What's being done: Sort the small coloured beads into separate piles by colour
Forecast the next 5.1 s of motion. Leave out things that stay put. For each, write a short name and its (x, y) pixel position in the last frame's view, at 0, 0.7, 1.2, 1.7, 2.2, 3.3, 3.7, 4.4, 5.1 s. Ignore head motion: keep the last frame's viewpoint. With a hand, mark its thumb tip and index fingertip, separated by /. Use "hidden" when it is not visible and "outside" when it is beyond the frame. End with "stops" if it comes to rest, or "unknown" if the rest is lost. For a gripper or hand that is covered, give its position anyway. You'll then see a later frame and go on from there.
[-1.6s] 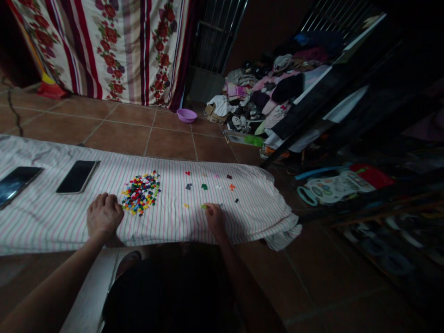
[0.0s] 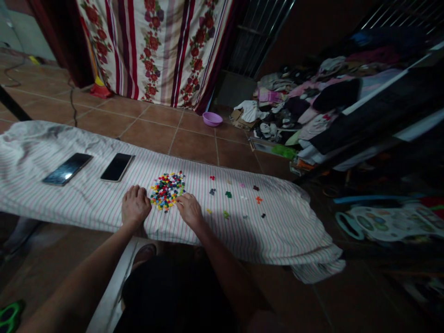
yellow bead: hidden hidden (172, 203) (196, 199) (206, 210) (207, 213) (207, 213) (207, 214) hidden
right hand: (178, 203)/(175, 202) (173, 203)/(172, 204) (173, 203)/(172, 202) (199, 203)/(194, 200) (209, 215)/(204, 210) (209, 216)/(205, 212) (208, 216)/(205, 210) (208, 216)/(204, 211) (206, 211)/(203, 208)

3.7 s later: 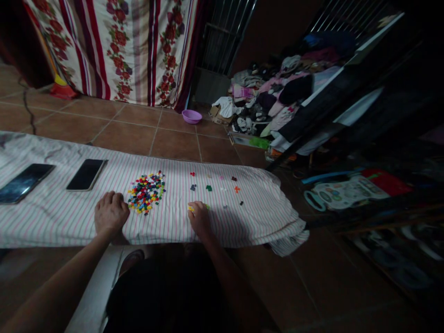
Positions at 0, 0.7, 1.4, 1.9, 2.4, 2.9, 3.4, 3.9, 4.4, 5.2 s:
grey bead: hidden hidden hidden hidden hidden hidden hidden (159, 181) (184, 189) (225, 207)
right hand: (191, 211)/(187, 206) (190, 212)/(186, 207) (187, 207)/(185, 204) (169, 203)/(163, 202) (155, 196)/(151, 196) (152, 193)/(148, 194) (160, 183)/(156, 182) (160, 183)/(157, 182) (186, 194)/(182, 191) (229, 212)/(224, 206)

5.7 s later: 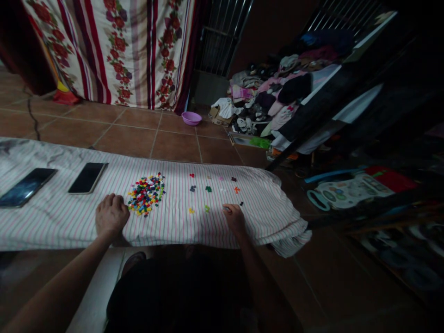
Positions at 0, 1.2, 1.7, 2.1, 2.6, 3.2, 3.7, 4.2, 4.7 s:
dark blue bead: hidden hidden hidden hidden hidden (175, 192) (205, 196) (248, 204) (248, 202)
right hand: (225, 210)/(222, 208) (163, 195)/(159, 193) (155, 193)/(153, 194) (155, 193)/(152, 194) (153, 190)/(151, 190) (177, 196)/(174, 193) (208, 200)/(204, 196) (251, 208)/(247, 204) (250, 206)/(246, 203)

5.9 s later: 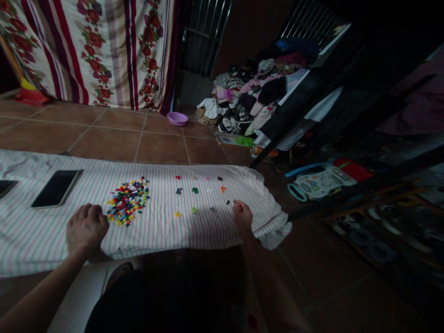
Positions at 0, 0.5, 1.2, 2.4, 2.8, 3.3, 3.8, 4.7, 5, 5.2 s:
dark blue bead: hidden hidden hidden (167, 198) (231, 201) (235, 201) (234, 201) hidden hidden hidden
right hand: (238, 206)/(234, 202) (170, 203)/(165, 203) (134, 206)/(133, 203) (168, 202)/(165, 200) (233, 203)/(230, 200) (237, 204)/(234, 200) (235, 203)/(232, 200) (227, 205)/(225, 201) (226, 206)/(222, 205) (225, 209)/(221, 208)

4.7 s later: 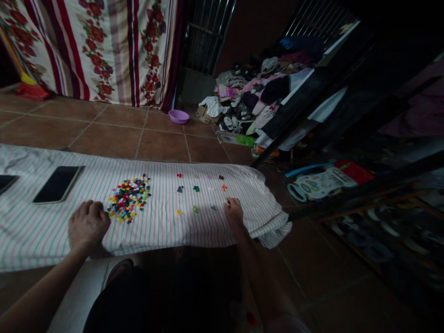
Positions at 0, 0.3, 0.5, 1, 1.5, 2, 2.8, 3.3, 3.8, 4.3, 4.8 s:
right hand: (227, 204)/(225, 200) (226, 205)/(223, 204) (225, 208)/(222, 206) (224, 208)/(220, 205) (219, 207)/(215, 205) (187, 214)/(183, 210) (175, 217)/(170, 211) (174, 216)/(170, 211) (192, 210)/(190, 204) (192, 212)/(188, 210) (189, 212)/(186, 208)

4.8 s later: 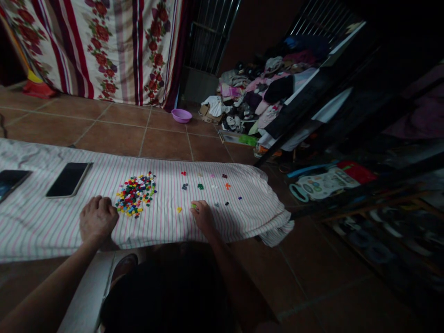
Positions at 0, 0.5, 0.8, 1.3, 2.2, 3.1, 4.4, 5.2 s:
dark green bead: hidden hidden hidden hidden hidden hidden (189, 185) (201, 188)
right hand: (193, 209)/(190, 205) (193, 210)/(190, 206) (197, 208)/(196, 202) (213, 208)/(210, 205) (227, 206)/(225, 202) (158, 202)/(151, 200) (192, 188)/(186, 185) (203, 190)/(201, 188)

